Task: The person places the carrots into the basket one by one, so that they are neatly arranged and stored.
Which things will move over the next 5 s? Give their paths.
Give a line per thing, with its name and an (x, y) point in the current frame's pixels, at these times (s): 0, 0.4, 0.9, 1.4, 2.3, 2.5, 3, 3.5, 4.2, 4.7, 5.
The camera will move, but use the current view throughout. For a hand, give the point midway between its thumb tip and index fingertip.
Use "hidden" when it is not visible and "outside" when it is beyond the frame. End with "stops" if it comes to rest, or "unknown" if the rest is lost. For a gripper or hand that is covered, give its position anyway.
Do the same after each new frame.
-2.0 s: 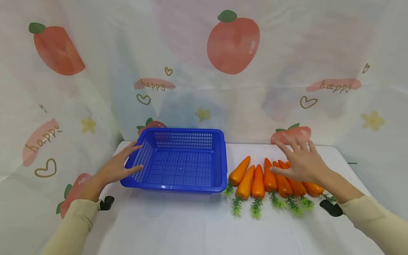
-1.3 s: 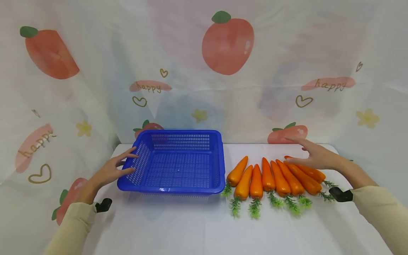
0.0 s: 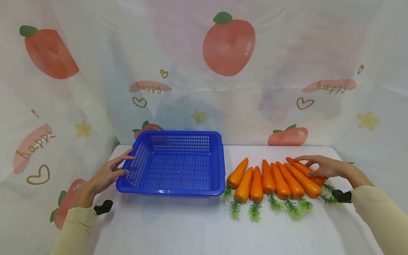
orange toy carrot with green leaves: (307, 171) (307, 171) (307, 164) (310, 148) (282, 137) (271, 134) (236, 132) (200, 135) (165, 155) (156, 163) (154, 166)
right hand: (305, 168) (305, 168) (305, 161) (308, 143) (282, 131) (272, 129) (237, 127) (201, 131) (167, 150) (158, 159) (156, 160)

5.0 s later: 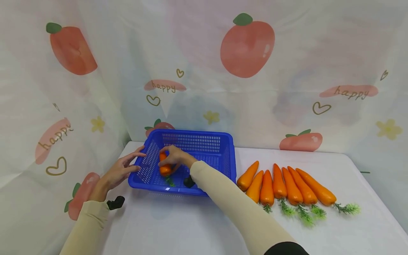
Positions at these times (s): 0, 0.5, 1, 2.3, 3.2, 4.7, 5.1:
right hand: (167, 159) (165, 159) (164, 159) (178, 155) (228, 151) (312, 170) (314, 178)

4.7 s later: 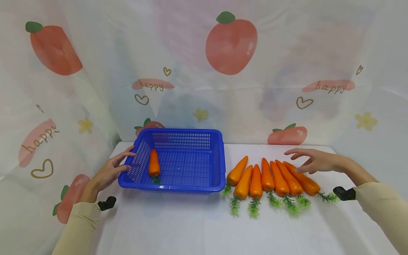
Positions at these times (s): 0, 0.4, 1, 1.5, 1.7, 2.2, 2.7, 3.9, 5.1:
orange toy carrot with green leaves: (303, 179) (303, 180) (303, 179) (303, 179) (303, 179) (304, 177) (305, 166) (296, 142) (229, 130)
right hand: (296, 163) (299, 170) (300, 172) (300, 172) (301, 172) (301, 170) (302, 159) (295, 135) (228, 125)

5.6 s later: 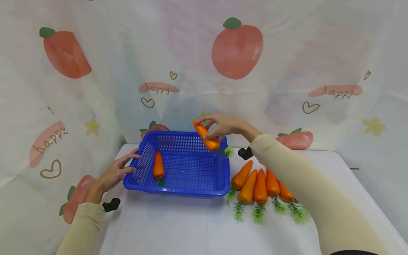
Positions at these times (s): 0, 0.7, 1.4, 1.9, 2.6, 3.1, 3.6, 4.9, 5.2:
orange toy carrot with green leaves: (207, 137) (181, 150) (169, 163) (165, 167) stops
right hand: (207, 132) (183, 145) (171, 158) (168, 162) (168, 161) (168, 161) (167, 159) (220, 145) (249, 146)

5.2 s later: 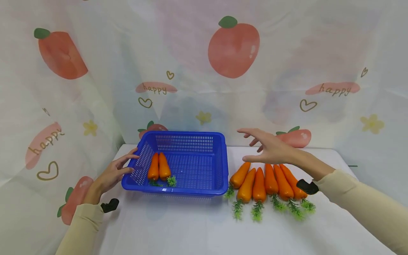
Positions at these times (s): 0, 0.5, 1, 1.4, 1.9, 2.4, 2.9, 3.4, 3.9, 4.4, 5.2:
orange toy carrot with green leaves: (293, 182) (293, 182) (293, 182) (293, 182) (293, 182) (295, 182) (295, 182) (295, 183) (295, 183) (297, 176) (300, 145)
right hand: (247, 144) (282, 153) (293, 160) (294, 163) (293, 169) (294, 176) (294, 176) (294, 176) (294, 176) (295, 169) (302, 140)

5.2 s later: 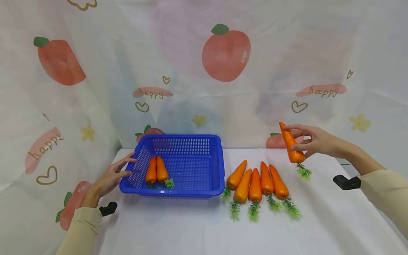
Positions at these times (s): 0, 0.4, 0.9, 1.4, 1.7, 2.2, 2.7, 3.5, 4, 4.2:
orange toy carrot with green leaves: (291, 144) (289, 143) (269, 139) (238, 137) (220, 139) (197, 144) (182, 152) (170, 164) (168, 167) (168, 168)
right hand: (294, 140) (291, 139) (271, 135) (239, 134) (220, 135) (198, 140) (183, 147) (173, 159) (170, 161) (170, 162)

